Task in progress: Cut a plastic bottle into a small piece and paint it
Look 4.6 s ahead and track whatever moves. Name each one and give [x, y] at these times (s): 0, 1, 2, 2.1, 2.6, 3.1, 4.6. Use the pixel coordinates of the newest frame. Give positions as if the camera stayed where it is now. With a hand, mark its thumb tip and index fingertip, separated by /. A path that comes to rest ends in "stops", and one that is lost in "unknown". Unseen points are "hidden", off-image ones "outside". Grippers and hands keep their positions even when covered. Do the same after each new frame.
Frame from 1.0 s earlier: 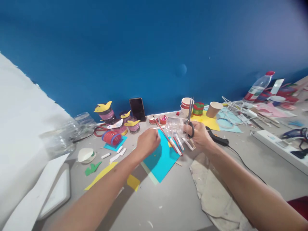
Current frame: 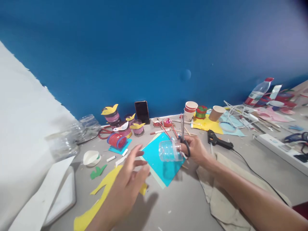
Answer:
clear plastic bottle bottom: [170, 151] [166, 156] [157, 142] [158, 142] [158, 144] [157, 144] [159, 151]
black-handled scissors: [183, 139] [181, 140] [176, 145] [177, 145] [178, 146] [178, 148] [178, 149]
left hand: [142, 163]/[141, 149] [158, 151]/[167, 148] [156, 151]/[150, 134] [157, 151]/[151, 134] [158, 153]/[152, 135] [156, 153]/[151, 134] [152, 152]/[160, 144]
right hand: [175, 146]/[180, 148] [173, 148]/[179, 153] [170, 154]/[181, 151] [170, 154]/[181, 151] [170, 155]/[182, 154] [170, 154]/[183, 155] [170, 159]/[184, 155]

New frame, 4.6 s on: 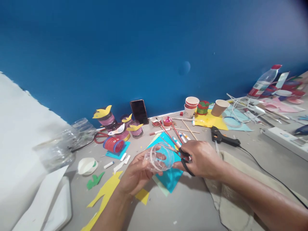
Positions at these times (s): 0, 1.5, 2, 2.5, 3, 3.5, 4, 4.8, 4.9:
clear plastic bottle bottom: [159, 158] [152, 152] [164, 164] [171, 161] [154, 150] [154, 150] stops
black-handled scissors: [180, 153] [182, 146] [182, 146] [182, 143] [176, 153] [177, 156] stops
left hand: [150, 161]/[160, 149] [143, 146]/[159, 154] [151, 150]/[172, 169] [166, 164]/[165, 149] [148, 154]/[149, 142] [151, 158]/[149, 141] [148, 156]/[148, 143] [146, 150]/[152, 145] [145, 149]/[152, 145]
right hand: [173, 164]/[187, 160] [177, 152]/[181, 157] [176, 155]/[182, 160] [174, 153]/[188, 155] [174, 163]/[182, 168] [168, 167]/[187, 165] [167, 165]/[186, 169] stops

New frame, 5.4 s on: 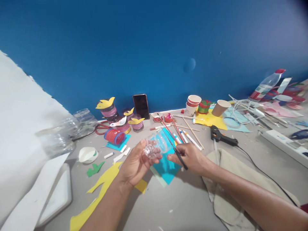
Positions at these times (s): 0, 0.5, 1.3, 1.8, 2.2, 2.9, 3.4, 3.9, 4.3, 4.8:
clear plastic bottle bottom: [156, 146] [149, 143] [151, 146] [154, 141] [158, 143] [151, 144] [152, 144] [154, 146] [153, 147] [157, 149]
left hand: [148, 140]/[155, 142] [139, 137]/[153, 147] [137, 136]/[156, 148] [151, 142]/[151, 130] [151, 144]/[156, 137] [146, 137]/[158, 145] [141, 135]/[156, 143] [144, 135]/[159, 143] [140, 138]/[158, 148] [148, 136]/[161, 146]
right hand: [165, 156]/[183, 160] [165, 159]/[183, 162] [168, 156]/[184, 160] [170, 153]/[185, 155] [171, 155]/[184, 155] [168, 153]/[184, 155] [169, 160]/[181, 157] [169, 153]/[188, 156] stops

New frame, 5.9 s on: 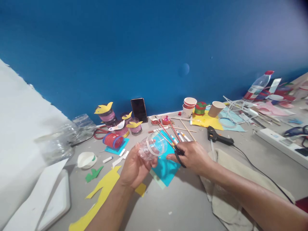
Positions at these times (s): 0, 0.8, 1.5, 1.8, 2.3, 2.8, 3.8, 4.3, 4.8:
clear plastic bottle bottom: [153, 146] [157, 145] [158, 151] [156, 150] [152, 149] [155, 157] [139, 148] stops
black-handled scissors: [175, 149] [179, 137] [171, 161] [168, 160] [165, 156] [172, 165] [175, 152] [181, 158] [183, 157]
left hand: [144, 142]/[154, 142] [150, 148]/[152, 135] [150, 145]/[163, 148] [150, 145]/[159, 147] [140, 143]/[152, 143] [139, 147]/[151, 150] [129, 142]/[138, 142] [130, 145]/[138, 141] [129, 145]/[136, 143]
right hand: [165, 154]/[183, 157] [173, 141]/[178, 151] [170, 156]/[171, 173] [172, 164]/[164, 171] [168, 162]/[167, 164] [169, 168]/[171, 176] [183, 154]/[184, 157] [187, 163]/[194, 164] [189, 159]/[197, 161]

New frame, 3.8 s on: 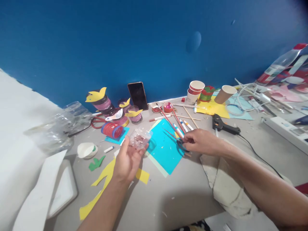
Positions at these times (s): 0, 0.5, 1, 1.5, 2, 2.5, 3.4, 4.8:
clear plastic bottle bottom: [140, 139] [141, 140] [139, 140] [140, 139] [136, 137] [134, 137] [130, 139] [151, 146]
black-handled scissors: [179, 142] [185, 149] [187, 148] [193, 154] [178, 141] [174, 149] [214, 205] [213, 184]
beige cloth: [229, 182] [229, 182] [229, 182] [229, 182] [229, 182] [229, 182] [240, 188] [239, 197]
left hand: [129, 133]/[139, 133] [130, 136]/[139, 131] [128, 136]/[137, 133] [129, 136]/[137, 136] [126, 134]/[133, 137] [122, 134]/[131, 135] [119, 134]/[127, 137] [140, 140]/[146, 142]
right hand: [186, 144]/[188, 148] [191, 154]/[198, 155] [193, 150]/[202, 152] [201, 155]/[208, 158] [180, 143]/[187, 146] [178, 151]/[185, 153] [226, 204]/[234, 203] [223, 190]/[241, 196]

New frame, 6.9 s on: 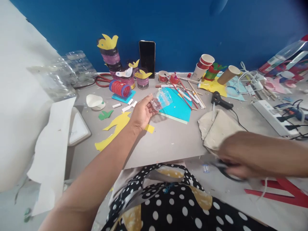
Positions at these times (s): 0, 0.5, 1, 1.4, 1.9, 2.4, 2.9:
clear plastic bottle bottom: [161, 100] [155, 97] [141, 88] [128, 73] [155, 92] [163, 96] [163, 99]
black-handled scissors: [219, 164] [202, 139] [189, 121] [182, 109] stops
left hand: [154, 94]/[155, 98] [148, 88]/[151, 94] [130, 79]/[140, 87] [116, 72]/[126, 73] [145, 84]/[156, 91] [164, 101]/[151, 87] [162, 104]/[154, 89]

